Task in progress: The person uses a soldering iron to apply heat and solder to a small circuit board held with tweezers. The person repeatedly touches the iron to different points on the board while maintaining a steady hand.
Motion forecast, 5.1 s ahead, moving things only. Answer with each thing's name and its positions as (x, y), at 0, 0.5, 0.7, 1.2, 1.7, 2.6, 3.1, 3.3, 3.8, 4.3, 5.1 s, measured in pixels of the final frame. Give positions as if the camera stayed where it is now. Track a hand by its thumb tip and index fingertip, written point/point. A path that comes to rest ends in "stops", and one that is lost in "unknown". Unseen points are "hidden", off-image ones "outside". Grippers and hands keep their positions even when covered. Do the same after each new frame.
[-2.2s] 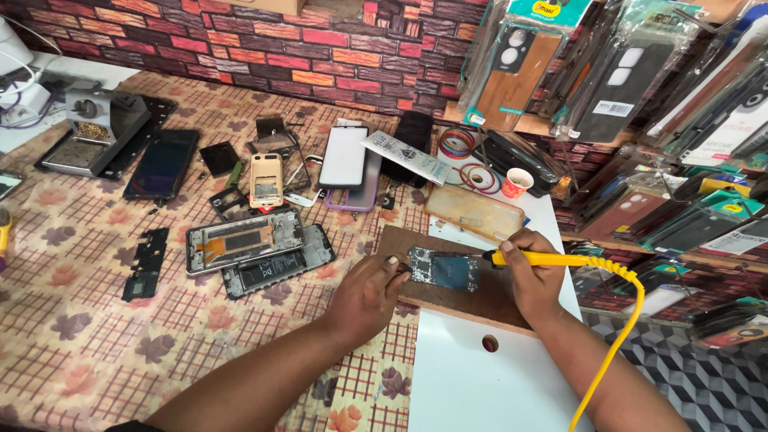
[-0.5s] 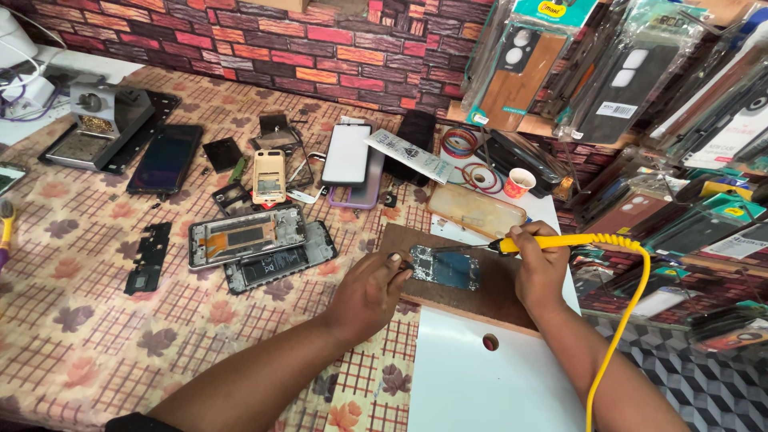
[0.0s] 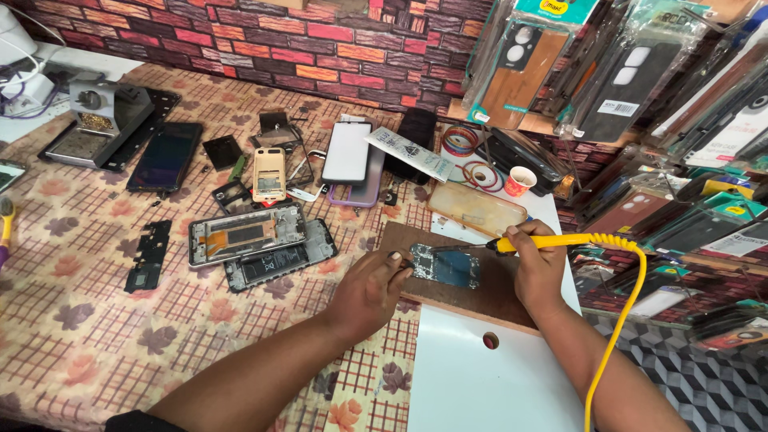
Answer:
yellow soldering iron: (523, 242) (506, 292) (520, 254) (526, 240) (522, 241) (534, 239) (525, 240) (521, 242) (517, 244) (513, 245) (512, 252)
right hand: (514, 232)/(511, 240) (485, 274)/(493, 281) (510, 240)/(512, 246) (518, 227)/(515, 234) (514, 229)/(511, 236) (531, 227)/(529, 231) (515, 230)/(513, 231) (509, 233)/(509, 233) (506, 235)/(506, 236) (500, 236)/(499, 238) (501, 244)/(499, 243)

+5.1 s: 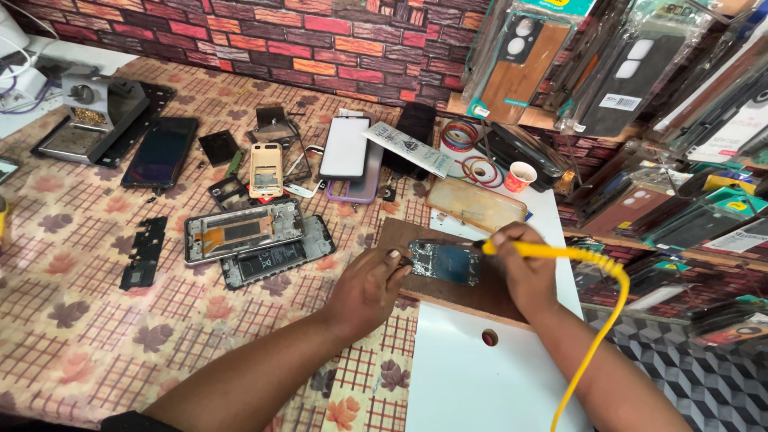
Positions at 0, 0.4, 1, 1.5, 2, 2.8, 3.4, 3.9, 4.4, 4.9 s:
yellow soldering iron: (511, 248) (519, 238) (514, 243) (515, 245) (501, 278) (520, 236) (515, 247) (514, 252) (524, 236) (523, 237)
right hand: (501, 241)/(498, 240) (509, 229)/(508, 233) (502, 233)/(502, 237) (504, 235)/(504, 239) (481, 265)/(489, 268) (512, 227)/(510, 230) (503, 236)/(503, 241) (502, 245)/(501, 246) (516, 227)/(512, 230) (514, 225)/(510, 231)

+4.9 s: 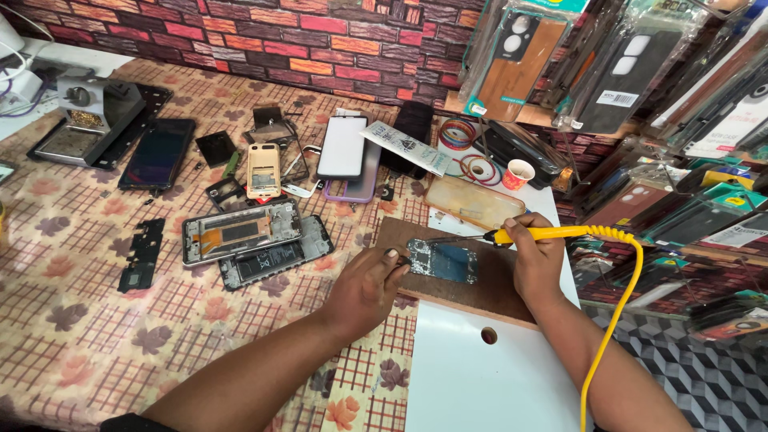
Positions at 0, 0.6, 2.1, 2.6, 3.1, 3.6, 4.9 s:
yellow soldering iron: (521, 235) (506, 271) (514, 255) (536, 228) (528, 232) stops
right hand: (512, 224)/(508, 229) (487, 257)/(496, 264) (500, 245)/(504, 249) (532, 219)/(531, 223) (520, 223)/(516, 225) (512, 230)/(512, 235) (517, 228)/(516, 235)

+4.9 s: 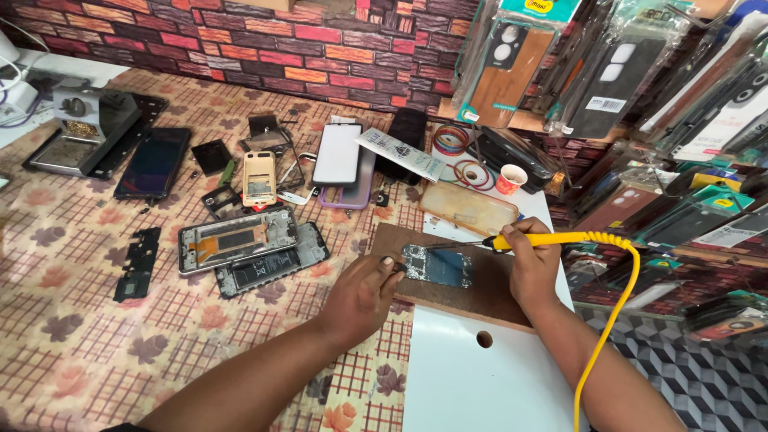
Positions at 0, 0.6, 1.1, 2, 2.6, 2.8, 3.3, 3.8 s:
yellow soldering iron: (520, 240) (518, 249) (526, 241) (510, 262) (523, 239) stops
right hand: (509, 231)/(509, 238) (507, 239)/(508, 244) (517, 233)/(517, 238) (497, 251)/(502, 259) (516, 230)/(514, 237) stops

